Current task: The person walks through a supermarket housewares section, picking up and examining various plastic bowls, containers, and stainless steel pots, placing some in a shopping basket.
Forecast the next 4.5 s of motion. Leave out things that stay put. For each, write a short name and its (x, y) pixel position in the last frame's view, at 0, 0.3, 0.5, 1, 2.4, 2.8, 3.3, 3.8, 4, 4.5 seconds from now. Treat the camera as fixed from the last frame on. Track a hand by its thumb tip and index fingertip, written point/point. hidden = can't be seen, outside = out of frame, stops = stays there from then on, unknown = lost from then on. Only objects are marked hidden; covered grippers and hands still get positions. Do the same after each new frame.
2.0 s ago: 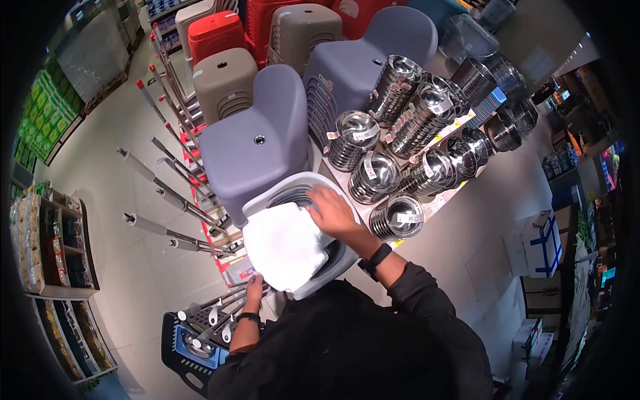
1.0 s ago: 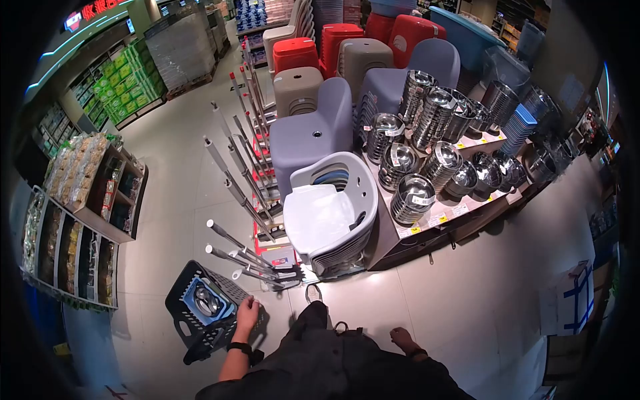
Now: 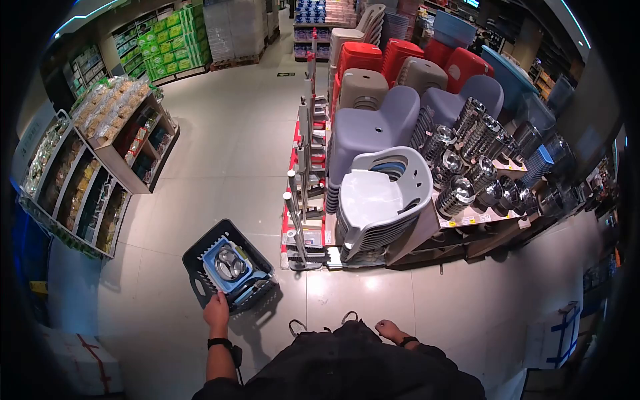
dark wheeled shopping basket with goods: (228, 268) (232, 260) (229, 260) (234, 264) (235, 219) (234, 214) (234, 209) (231, 194) (230, 184) (229, 170)
left hand: (221, 291)/(222, 299) (225, 284)/(226, 291) (224, 286)/(224, 293) (223, 292)/(223, 298) (214, 232)/(217, 240) (212, 222)/(214, 232) (209, 216)/(211, 225) (209, 195)/(211, 205) (209, 184)/(212, 194) (209, 167)/(211, 176)
right hand: (371, 322)/(373, 321) (286, 278)/(284, 258) (243, 289)/(234, 272) (247, 304)/(248, 295) (227, 246)/(232, 239) (225, 236)/(229, 230) (219, 228)/(226, 222) (218, 206)/(225, 202) (216, 195)/(223, 190) (213, 177)/(220, 173)

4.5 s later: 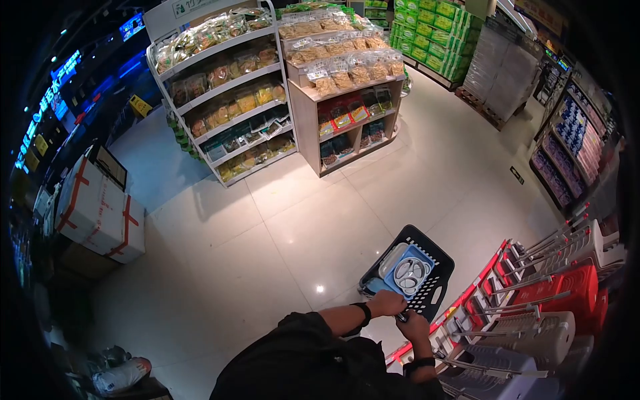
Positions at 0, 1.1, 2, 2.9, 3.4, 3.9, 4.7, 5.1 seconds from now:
dark wheeled shopping basket with goods: (408, 272) (433, 245) (447, 221) (467, 212) (480, 205) (490, 201) (494, 199) (497, 193)
left hand: (404, 302)/(395, 306) (432, 265)/(423, 269) (433, 216)/(425, 218) (451, 195)/(443, 197) (469, 193)/(462, 195) (482, 197)/(477, 196) (482, 192)/(481, 191) (487, 185)/(486, 185)
right hand: (397, 320)/(405, 318) (427, 285)/(434, 283) (427, 238)/(433, 239) (447, 214)/(451, 215) (467, 212)/(470, 213) (478, 210)/(481, 212) (486, 201)/(485, 202) (491, 194)/(490, 195)

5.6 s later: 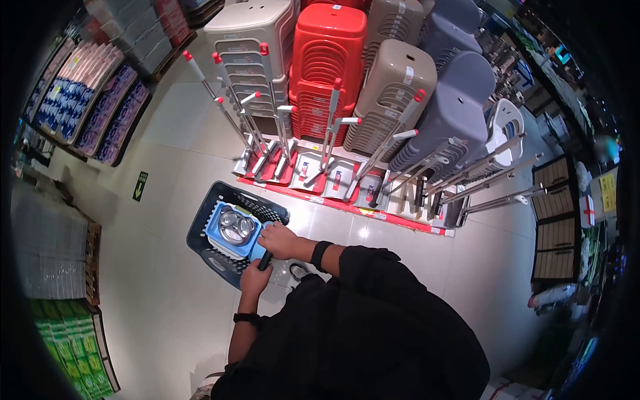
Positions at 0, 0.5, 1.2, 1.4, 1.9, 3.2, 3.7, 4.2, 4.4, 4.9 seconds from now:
red and grey broom and dustpan set: (370, 163) (370, 163) (370, 163) (370, 163) (372, 149) (364, 190) (349, 192) (356, 219) (362, 222) (349, 236)
left hand: (271, 266)/(264, 264) (262, 261)/(255, 262) (254, 245)/(237, 234) (276, 237)/(260, 222) (302, 223)/(290, 213) (374, 187)/(378, 203) (358, 200)/(358, 205) (360, 233)/(365, 238) (369, 239)/(367, 244) (365, 254)/(351, 257)
right hand: (275, 250)/(268, 245) (341, 252)/(341, 240) (382, 274)/(384, 274) (383, 211)/(393, 198) (396, 148)/(402, 130) (371, 194)/(376, 199) (370, 199)/(366, 206) (381, 212)/(365, 221) (383, 220)/(372, 225) (359, 249)/(358, 246)

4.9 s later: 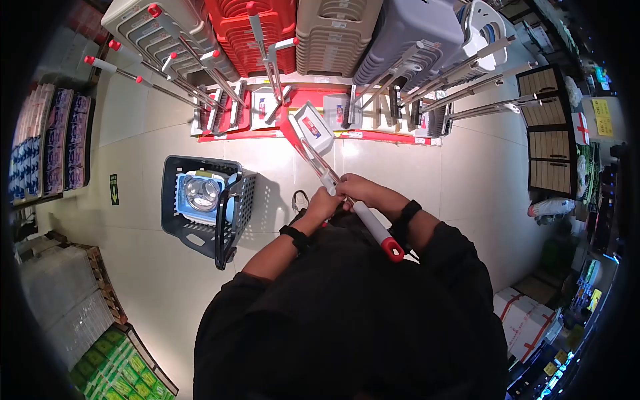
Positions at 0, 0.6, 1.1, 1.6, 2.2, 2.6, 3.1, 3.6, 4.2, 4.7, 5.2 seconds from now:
red and grey broom and dustpan set: (325, 175) (316, 171) (314, 149) (327, 137) (324, 114) (323, 94) (322, 81) (322, 83) (322, 80) (328, 83) (330, 91)
left hand: (344, 194)/(331, 199) (332, 192)/(324, 201) (323, 157)/(324, 161) (328, 140)/(339, 146) (325, 117)/(325, 123) (317, 42)/(318, 38) (322, 45)/(317, 42) (319, 55)/(311, 53) (321, 57)/(314, 51) (329, 64)/(309, 52) (303, 110)/(280, 102)
right hand: (336, 191)/(335, 186) (324, 190)/(325, 191) (362, 179)/(357, 173) (335, 162)/(341, 150) (342, 115)/(340, 120) (343, 89)/(341, 93) (342, 68)/(337, 75) (333, 71)/(329, 76) (332, 67)/(325, 70) (339, 73)/(342, 74) (352, 69)/(351, 73)

